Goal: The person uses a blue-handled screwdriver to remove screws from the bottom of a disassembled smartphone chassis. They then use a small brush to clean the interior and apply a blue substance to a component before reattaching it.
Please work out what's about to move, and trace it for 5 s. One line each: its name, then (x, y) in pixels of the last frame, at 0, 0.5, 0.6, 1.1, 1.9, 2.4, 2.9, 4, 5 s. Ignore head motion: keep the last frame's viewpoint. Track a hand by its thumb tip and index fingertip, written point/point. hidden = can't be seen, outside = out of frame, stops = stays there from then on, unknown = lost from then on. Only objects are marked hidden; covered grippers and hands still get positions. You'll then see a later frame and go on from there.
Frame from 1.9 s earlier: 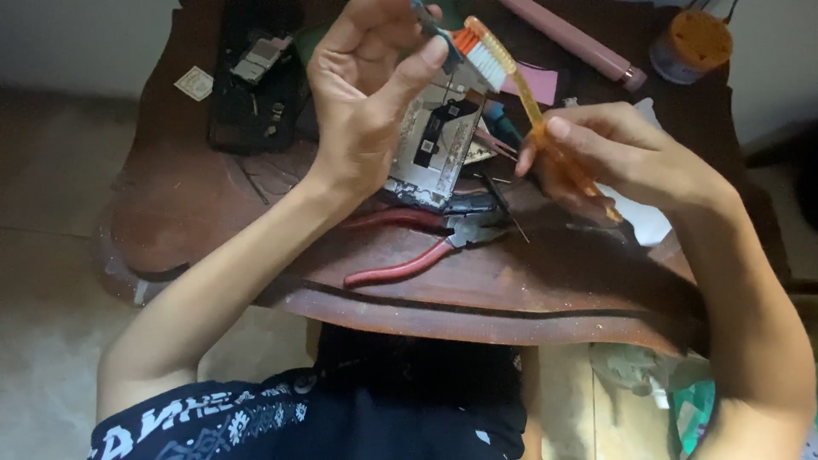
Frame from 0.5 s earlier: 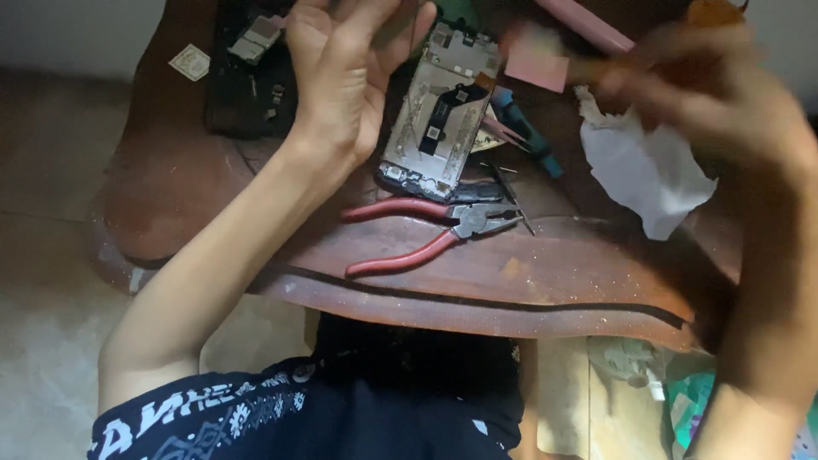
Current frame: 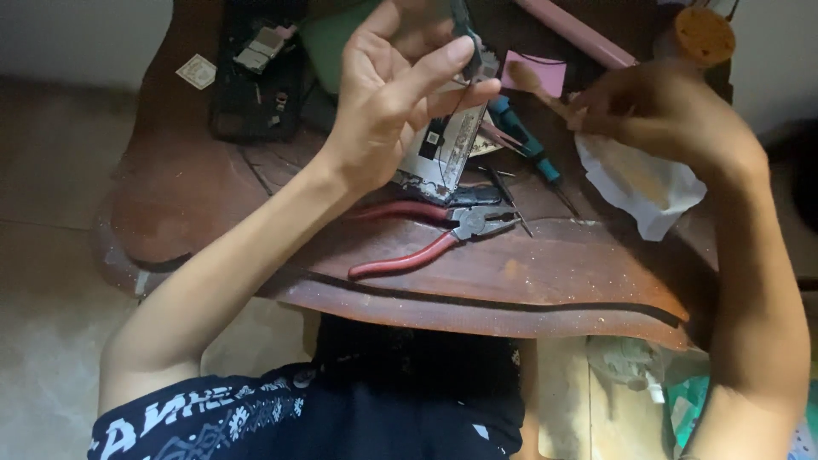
orange toothbrush: (588, 130) (588, 152) stops
small blue circuit board: (468, 45) (496, 81) (501, 93) (555, 69) (505, 127) (498, 135) (500, 139) (498, 132) (489, 143)
silver smartphone chassis: (441, 138) (441, 138) (441, 138) (441, 138) (449, 117) (452, 115) (454, 101) (463, 50) (461, 54)
left hand: (466, 52)/(454, 3) (495, 89)/(469, 18) (502, 104)/(475, 21) (474, 60)/outside (456, 140)/(412, 91) (453, 147)/(420, 85) (452, 124)/(434, 77) (478, 95)/(433, 13) (476, 104)/(436, 14)
right hand: (577, 124)/(579, 131) (516, 137)/(539, 89) (499, 135)/(524, 100) (564, 87)/(577, 73) (528, 124)/(533, 129) (520, 130)/(525, 135) (521, 136)/(530, 144) (522, 134)/(527, 136) (525, 145)/(519, 147)

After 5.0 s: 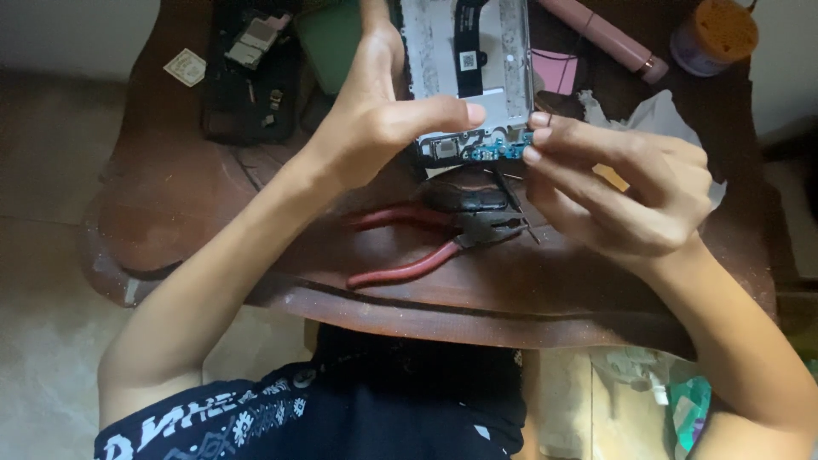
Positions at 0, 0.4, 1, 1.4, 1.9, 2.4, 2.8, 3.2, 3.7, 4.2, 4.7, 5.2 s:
small blue circuit board: (496, 151) (498, 146) (495, 145) (490, 149) (493, 148) (494, 151) (491, 152) (495, 156) (504, 155) (509, 156) (514, 161) (512, 172)
silver smartphone chassis: (467, 57) (470, 55) (471, 57) (473, 58) (473, 60) (475, 63) (478, 65) (478, 69) (475, 66) (472, 69) (472, 72) (482, 81)
left hand: (482, 109)/(439, 8) (480, 131)/(441, 12) (478, 144)/(448, 20) (469, 142)/(445, 28) (481, 143)/(444, 22) (489, 148)/(448, 24) (490, 150)/(456, 21) (497, 151)/(452, 7) (494, 148)/(454, 18) (505, 150)/(448, 4) (512, 152)/(447, 4) (515, 160)/outside
right hand: (535, 153)/(528, 156) (532, 154)/(531, 149) (535, 146)/(527, 151) (539, 151)/(522, 152) (537, 152)/(519, 150) (531, 151)/(517, 147) (514, 156)/(507, 144) (513, 158)/(508, 148) (505, 165)/(544, 134) (504, 167)/(534, 136) (525, 148)/(539, 122) (514, 158)/(536, 130)

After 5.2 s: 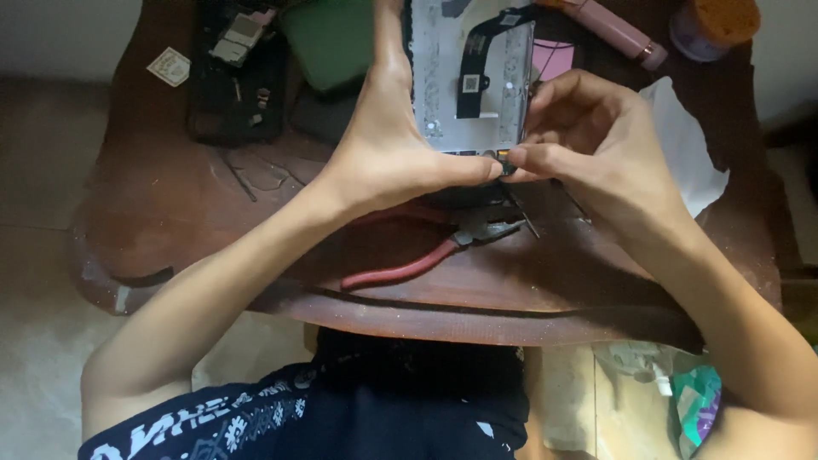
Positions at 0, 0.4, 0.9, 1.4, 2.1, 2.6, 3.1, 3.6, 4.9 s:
small blue circuit board: (505, 166) (508, 170) (504, 171) (504, 177) (503, 180) (507, 194) (509, 181) (506, 186) (493, 198)
silver smartphone chassis: (470, 72) (474, 76) (474, 76) (478, 81) (479, 82) (492, 83) (479, 82) (475, 83) (487, 91)
left hand: (507, 153)/outside (508, 158)/outside (505, 156)/outside (511, 165)/outside (503, 170)/outside (508, 185)/(474, 11) (511, 175)/(463, 6) (516, 168)/(460, 10) (521, 168)/(464, 10)
right hand: (507, 152)/(529, 122) (502, 154)/(532, 121) (509, 161)/(535, 88) (508, 168)/(541, 72) (501, 170)/(516, 89) (521, 190)/(507, 118) (518, 162)/(531, 133) (526, 161)/(530, 129) (525, 142)/(533, 140)

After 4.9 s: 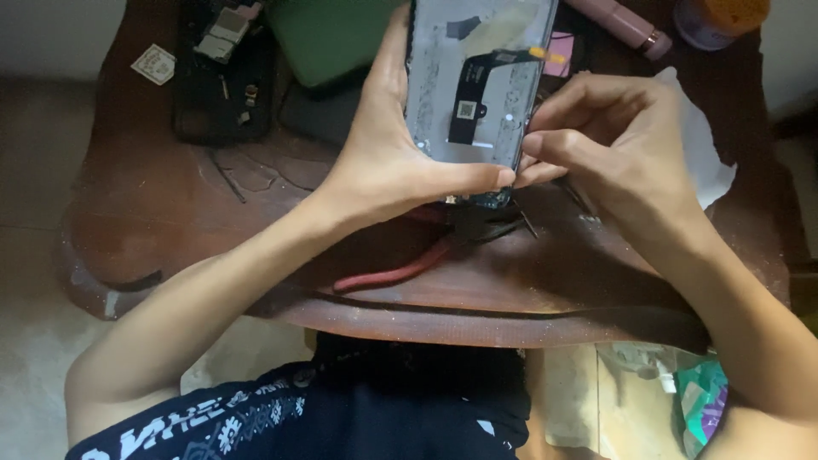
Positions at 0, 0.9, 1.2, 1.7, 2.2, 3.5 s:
small blue circuit board: (486, 199) (480, 199) (475, 187) (481, 187) (479, 171) (461, 142)
silver smartphone chassis: (478, 87) (480, 88) (460, 79) (463, 82) (450, 70) (423, 51)
blue-handled screwdriver: hidden hidden (537, 135) (537, 135) (566, 94) (534, 72)
thin black screwdriver: (521, 212) (521, 212) (521, 212) (521, 212) (521, 212) (537, 190)
left hand: (515, 168)/(453, 0) (512, 167)/(454, 15) (508, 151)/outside (505, 150)/(453, 5) (498, 138)/outside (480, 103)/outside
right hand: (520, 140)/(529, 137) (516, 138)/(528, 138) (562, 111)/(575, 128) (538, 163)/(567, 162) (571, 126)/(585, 132) (506, 138)/(503, 132)

